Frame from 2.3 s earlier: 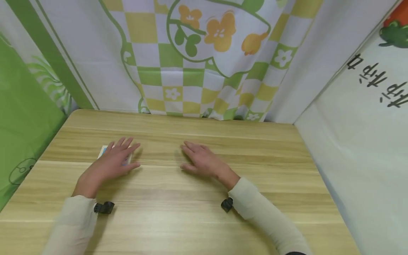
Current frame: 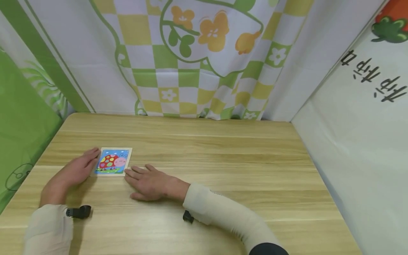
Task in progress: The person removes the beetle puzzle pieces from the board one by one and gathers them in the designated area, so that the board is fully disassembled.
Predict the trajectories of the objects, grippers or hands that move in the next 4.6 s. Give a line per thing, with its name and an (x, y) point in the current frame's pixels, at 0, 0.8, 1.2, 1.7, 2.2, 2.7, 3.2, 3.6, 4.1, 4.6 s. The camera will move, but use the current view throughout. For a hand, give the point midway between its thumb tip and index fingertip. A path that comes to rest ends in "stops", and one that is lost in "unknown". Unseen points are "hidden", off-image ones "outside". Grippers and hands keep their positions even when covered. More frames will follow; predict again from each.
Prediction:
wooden beetle puzzle board: (112, 161) (129, 159) (141, 156) (155, 153) (170, 150) stops
left hand: (104, 153) (121, 154) (133, 152) (146, 148) (159, 146) (162, 144) (177, 151) (183, 155) stops
right hand: (131, 185) (150, 180) unknown

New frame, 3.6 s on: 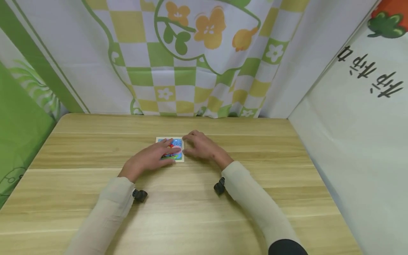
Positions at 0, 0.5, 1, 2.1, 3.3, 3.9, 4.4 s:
right hand: (186, 145) (184, 145) (184, 146) (185, 145) (184, 138) stops

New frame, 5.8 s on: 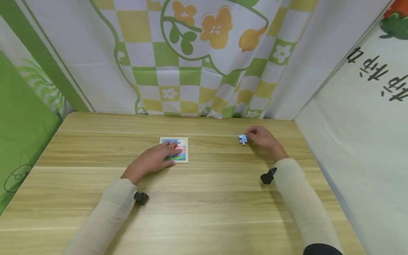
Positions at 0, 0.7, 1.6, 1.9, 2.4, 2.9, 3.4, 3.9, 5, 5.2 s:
small blue corner puzzle piece: (243, 140) (260, 140) stops
right hand: (248, 135) (265, 135) (266, 135) (266, 135) (252, 133) (222, 136) (198, 139) (189, 140) (184, 141) (183, 141)

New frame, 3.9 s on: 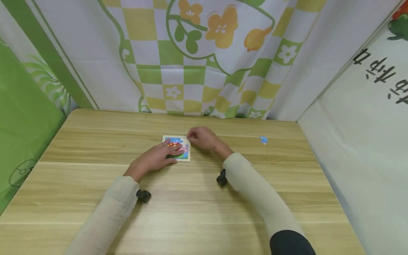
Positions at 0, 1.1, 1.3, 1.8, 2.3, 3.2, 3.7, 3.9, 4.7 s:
right hand: (192, 139) (186, 140) (186, 140) (185, 140) (186, 140) (184, 139) stops

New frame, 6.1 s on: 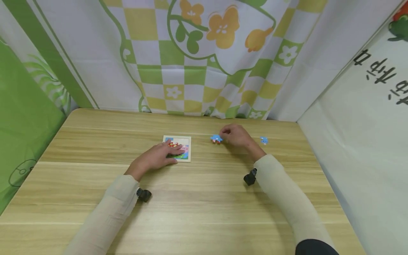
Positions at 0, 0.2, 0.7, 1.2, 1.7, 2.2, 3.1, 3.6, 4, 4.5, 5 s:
blue and red puzzle piece: (216, 139) (225, 136) (244, 135) (247, 137) stops
right hand: (223, 134) (232, 132) (249, 131) (252, 133) (252, 135) (252, 134) (225, 132) (204, 136) (189, 137) (180, 141) (179, 142)

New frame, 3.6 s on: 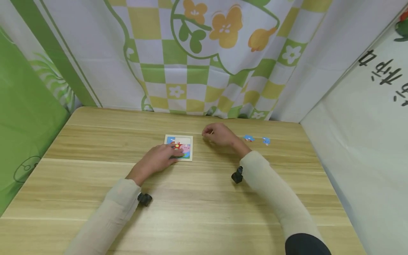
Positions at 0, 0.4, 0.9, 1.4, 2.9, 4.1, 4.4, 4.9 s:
blue puzzle piece with yellow-red tab: (171, 140) (171, 140) (171, 140) (171, 140) (171, 139) (196, 135) (208, 135) (225, 133)
right hand: (206, 135) (191, 137) (182, 140) (181, 141) (177, 136) (202, 131) (214, 131) (230, 129)

